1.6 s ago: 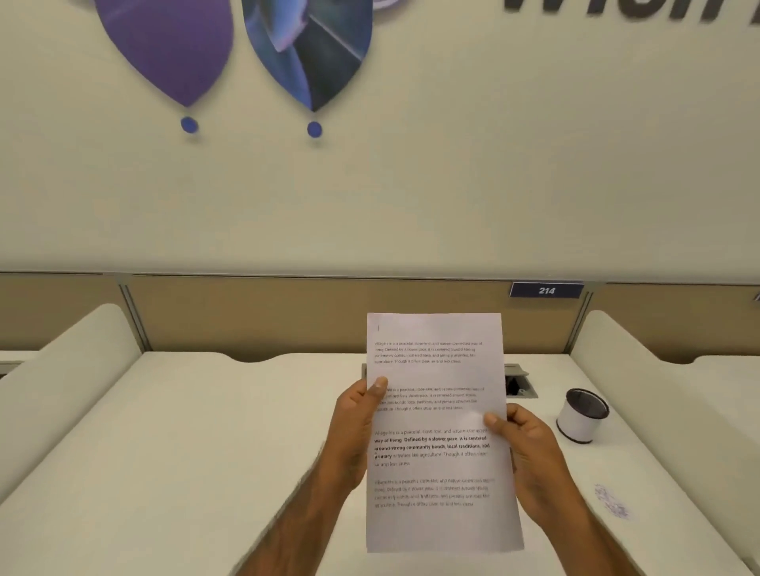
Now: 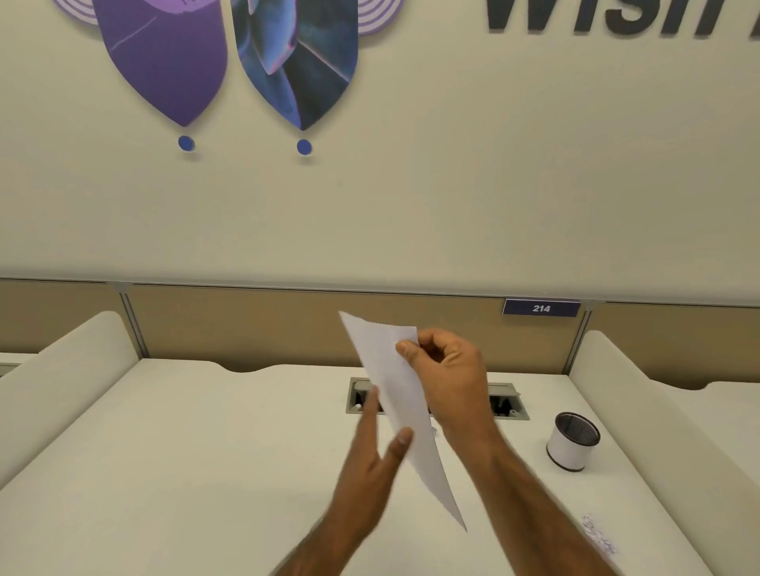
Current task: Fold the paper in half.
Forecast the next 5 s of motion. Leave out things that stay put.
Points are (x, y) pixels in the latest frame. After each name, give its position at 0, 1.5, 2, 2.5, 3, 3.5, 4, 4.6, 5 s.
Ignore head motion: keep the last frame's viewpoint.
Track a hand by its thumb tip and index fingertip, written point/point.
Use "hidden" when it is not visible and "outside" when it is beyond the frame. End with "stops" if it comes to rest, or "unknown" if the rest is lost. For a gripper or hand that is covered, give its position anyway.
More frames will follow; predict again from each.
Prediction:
printed white paper: (401, 398) (397, 448) (362, 413) (400, 434) (398, 453) (371, 476) (283, 459) (278, 425) (290, 423)
left hand: (492, 400)/(450, 362) (358, 399)/(362, 393) (346, 386)/(354, 384) (345, 390)/(347, 381) (345, 431)/(358, 438) (326, 476)/(332, 478) (233, 452)/(242, 455) (244, 412)/(250, 415) (255, 418)/(257, 413)
right hand: (405, 344)/(404, 351) (454, 358)/(446, 352) (357, 499)/(388, 409) (434, 430)/(421, 425) (454, 448)/(438, 439) (427, 480)/(412, 481) (323, 464)/(322, 472) (308, 428)/(304, 428) (317, 421)/(314, 423)

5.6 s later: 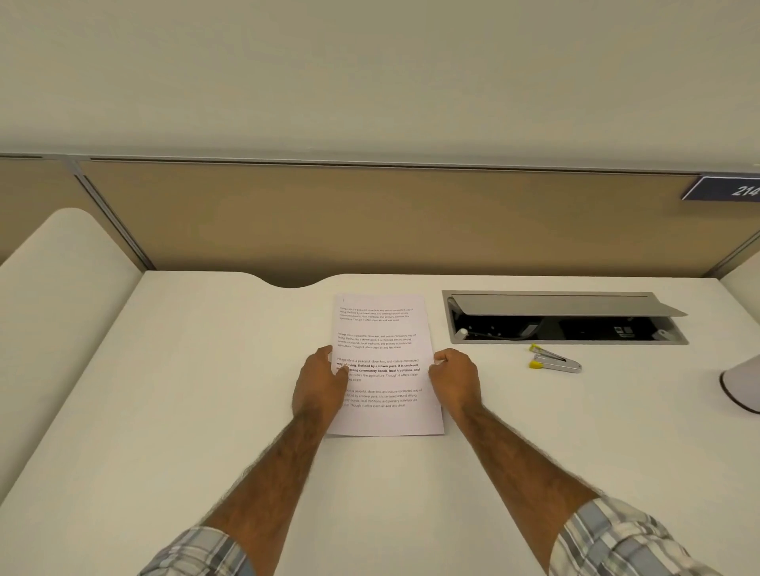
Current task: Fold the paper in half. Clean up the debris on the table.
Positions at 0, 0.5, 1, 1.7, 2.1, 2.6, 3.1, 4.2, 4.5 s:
left hand: (344, 365)/(332, 350) (361, 385)/(337, 354) (415, 436)/(383, 379) (726, 525)/(623, 413) outside/(750, 450) outside/(744, 462) outside/(747, 460) outside/(745, 460) outside/(742, 460)
right hand: (437, 368)/(435, 361) (402, 388)/(423, 355) (479, 444)/(500, 396) outside outside outside outside outside outside

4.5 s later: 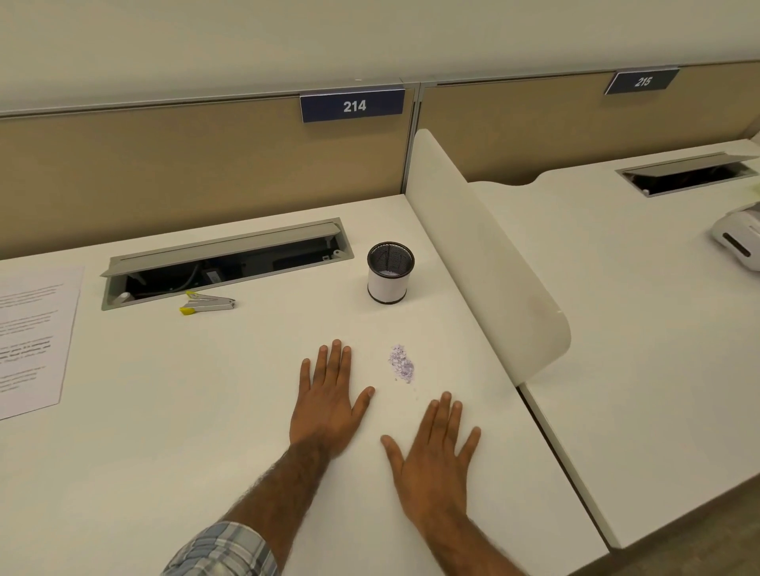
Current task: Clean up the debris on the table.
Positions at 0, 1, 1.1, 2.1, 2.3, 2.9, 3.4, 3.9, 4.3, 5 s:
right hand: (388, 434)/(438, 409) (419, 365)/(398, 344) (423, 364)/(403, 337) (412, 364)/(408, 367) (417, 350)/(408, 352) (403, 254)/(398, 250) (400, 249)/(391, 251) (406, 249)/(395, 247) stops

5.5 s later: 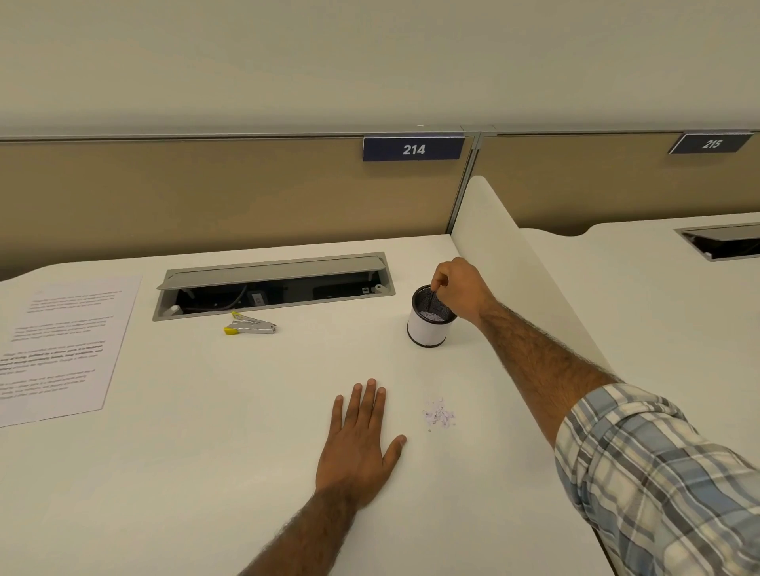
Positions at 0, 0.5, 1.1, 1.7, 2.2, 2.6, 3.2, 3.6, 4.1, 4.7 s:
small purple-white paper scraps: (439, 416) (439, 416) (437, 415) (434, 421) (434, 421) (429, 416) (435, 398) (436, 403) (438, 407) (442, 369)
right hand: (450, 290)/(437, 293) (452, 283)/(439, 281) (455, 412)/(444, 403) (432, 456)/(471, 422) (445, 439)/(475, 406) (420, 462)/(431, 417) (424, 429)/(427, 388) (441, 407)/(421, 382) (464, 407)/(446, 386) (454, 420)/(440, 418)

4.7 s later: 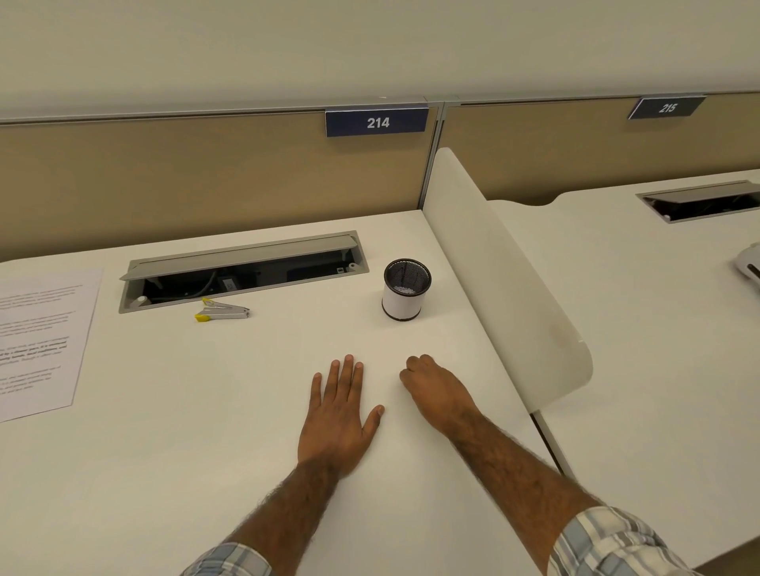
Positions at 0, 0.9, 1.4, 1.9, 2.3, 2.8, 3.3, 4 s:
small purple-white paper scraps: (416, 339) (418, 273) (403, 277) (410, 377) (410, 377) (410, 377) (410, 377) hidden
right hand: (430, 387)/(417, 387) (425, 272)/(417, 269) (421, 266)/(409, 265) (426, 265)/(411, 268) (419, 263)/(408, 270) (418, 285)/(412, 283) (408, 400)/(426, 362) (402, 402)/(409, 362)

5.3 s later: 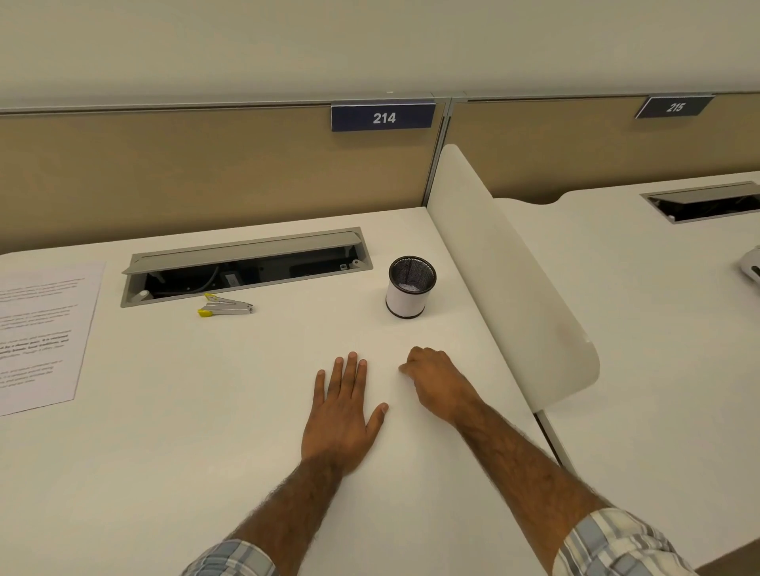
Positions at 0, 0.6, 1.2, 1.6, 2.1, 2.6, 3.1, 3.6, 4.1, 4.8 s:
right hand: (420, 374)/(402, 369) (416, 370)/(409, 370) (420, 369)/(414, 374) (421, 291)/(421, 290) (426, 268)/(417, 273) (430, 266)/(415, 263) (425, 285)/(413, 276) (405, 406)/(418, 369) (412, 393)/(417, 358) (445, 329)/(437, 325)

